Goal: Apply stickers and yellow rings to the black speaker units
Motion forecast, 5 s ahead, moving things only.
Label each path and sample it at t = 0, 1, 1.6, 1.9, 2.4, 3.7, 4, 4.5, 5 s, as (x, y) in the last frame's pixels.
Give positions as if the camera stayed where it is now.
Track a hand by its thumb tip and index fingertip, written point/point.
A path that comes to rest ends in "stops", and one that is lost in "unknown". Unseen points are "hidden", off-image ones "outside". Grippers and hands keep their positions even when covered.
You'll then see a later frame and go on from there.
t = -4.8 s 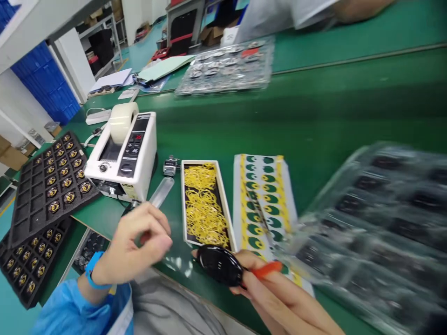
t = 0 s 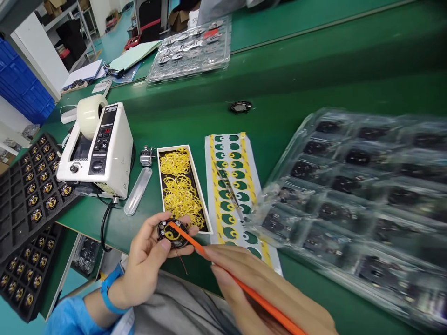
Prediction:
orange plastic stick: (237, 282) (236, 328) (209, 274) (256, 267) (372, 269) (235, 269) (232, 255) (227, 261) (214, 266)
black oval speaker unit: (173, 233) (167, 244) (173, 250) (165, 232) (142, 228) (163, 241) (177, 249) (180, 251) (180, 242)
yellow adhesive backing ring: (171, 234) hidden hidden (193, 257) hidden hidden hidden hidden hidden
small gray metal plate: hidden hidden hidden hidden hidden (187, 254) (178, 251) (180, 252) (180, 240)
left hand: (169, 237)/(171, 215) (180, 237)/(172, 238) (174, 259)/(190, 234) (162, 237)/(171, 222) (140, 226)/(143, 217) (168, 255)/(166, 226) (178, 266)/(181, 228) (182, 267)/(185, 233) (182, 244)/(180, 234)
right hand: (216, 264)/(198, 258) (198, 270)/(188, 268) (187, 244)/(182, 249) (198, 239)/(213, 266) (341, 248)/(309, 243) (195, 251)/(190, 264) (181, 242)/(187, 263) (188, 245)/(189, 262) (188, 239)/(191, 244)

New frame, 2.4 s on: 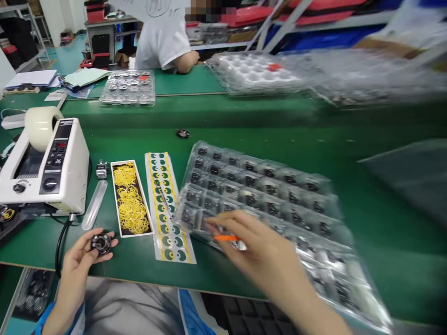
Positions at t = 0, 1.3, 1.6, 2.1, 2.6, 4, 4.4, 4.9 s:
orange plastic stick: (227, 238) (171, 262) (168, 251) (166, 256) (158, 264) (162, 256) (159, 251) (176, 243)
black oval speaker unit: (101, 243) (120, 253) (131, 257) (134, 258) (133, 249) (126, 248) (126, 248) (119, 249)
small gray metal plate: hidden (139, 260) (133, 259) (134, 259) (133, 248) hidden hidden (119, 248)
left hand: (98, 241)/(101, 231) (125, 266)/(122, 237) (133, 273)/(134, 235) (136, 273)/(137, 239) (135, 251)/(133, 241) (132, 244)/(132, 232) (130, 246)/(132, 232) (129, 239)/(118, 243)
right hand: (215, 229)/(203, 229) (145, 254)/(142, 268) (134, 250)/(140, 268) (140, 250)/(141, 266) (139, 245)/(141, 249) (136, 244)/(127, 248) (136, 243)/(128, 245) (145, 232)/(138, 234)

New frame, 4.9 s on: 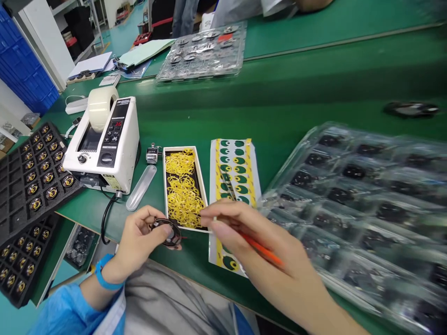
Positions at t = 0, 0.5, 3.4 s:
orange plastic stick: (255, 246) (220, 255) (235, 244)
left hand: (181, 225)/(164, 226) (197, 239)/(173, 239) (178, 240)/(161, 252)
right hand: (205, 222)/(194, 223) (190, 232)/(199, 262) (223, 242)/(199, 235)

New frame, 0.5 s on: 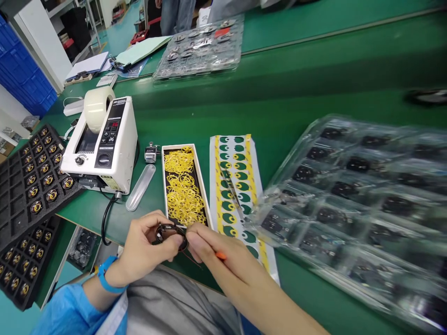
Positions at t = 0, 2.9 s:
orange plastic stick: (219, 255) (236, 243)
left hand: (197, 239)/(173, 239) (176, 240)/(160, 253)
right hand: (189, 232)/(199, 262) (223, 241)/(200, 234)

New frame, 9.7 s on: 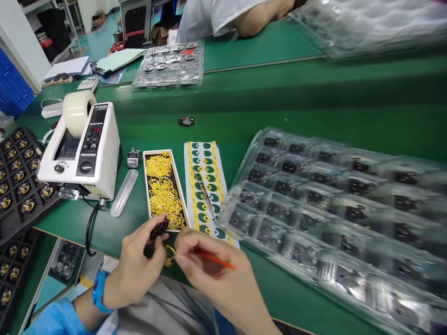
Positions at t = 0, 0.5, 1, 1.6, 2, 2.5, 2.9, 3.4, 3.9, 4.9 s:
orange plastic stick: (212, 258) (210, 222) (287, 235) (427, 258) (270, 312) (258, 307) (219, 251) (212, 246) (208, 251) (197, 258)
black oval speaker unit: (158, 230) (126, 223) (117, 223) (136, 229) (188, 245) (169, 237) (167, 239) (163, 236) (163, 235) (159, 233)
small gray metal plate: hidden hidden hidden hidden hidden (186, 256) (171, 243) (163, 237) (163, 235) (159, 233)
left hand: (159, 238)/(166, 216) (131, 228)/(128, 211) (122, 226)/(117, 210) (142, 233)/(136, 214) (204, 283)/(208, 272) (184, 261)/(186, 249) (166, 254)/(166, 219) (167, 253)/(166, 215) (167, 246)/(165, 219) (166, 234)/(161, 224)
right hand: (178, 240)/(185, 259) (210, 215)/(197, 216) unknown

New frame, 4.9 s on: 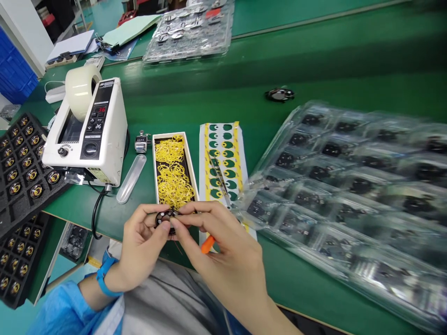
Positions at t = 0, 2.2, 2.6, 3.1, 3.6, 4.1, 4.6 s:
orange plastic stick: (208, 245) (271, 295) (250, 267) (280, 270) (236, 270) (248, 298) outside
black oval speaker unit: (167, 219) (175, 233) (184, 229) (198, 230) (182, 236) (178, 260) (194, 267)
left hand: (175, 220)/(169, 210) (195, 230)/(165, 228) (202, 229)/(189, 214) (199, 227)/(207, 215) (182, 240)/(186, 225) (196, 258)/(176, 252) (220, 266)/(196, 257)
right hand: (179, 218)/(175, 225) (202, 272)/(184, 274) (199, 224)/(191, 226) (229, 234)/(209, 226) (194, 232)/(188, 236) (205, 258)/(187, 260) (242, 298)/(235, 301)

